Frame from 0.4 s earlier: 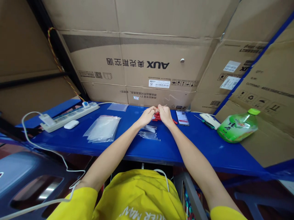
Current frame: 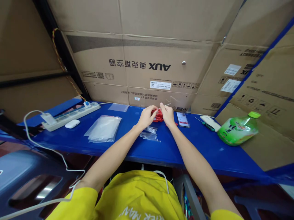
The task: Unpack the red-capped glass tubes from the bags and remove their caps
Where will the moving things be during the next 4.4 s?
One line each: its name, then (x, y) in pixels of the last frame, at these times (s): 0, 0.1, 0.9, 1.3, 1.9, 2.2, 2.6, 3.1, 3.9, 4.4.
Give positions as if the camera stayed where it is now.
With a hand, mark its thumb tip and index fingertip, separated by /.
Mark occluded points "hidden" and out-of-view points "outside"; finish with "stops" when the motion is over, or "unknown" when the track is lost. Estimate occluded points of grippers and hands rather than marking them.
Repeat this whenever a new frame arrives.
right hand: (162, 103)/(164, 113) (161, 104)/(162, 114) (158, 107)/(158, 116) (162, 104)/(162, 114) (164, 102)/(166, 112) (164, 102)/(166, 112) (169, 101)/(167, 111) (164, 105)/(161, 111) (162, 105)/(159, 114) (162, 105)/(161, 114)

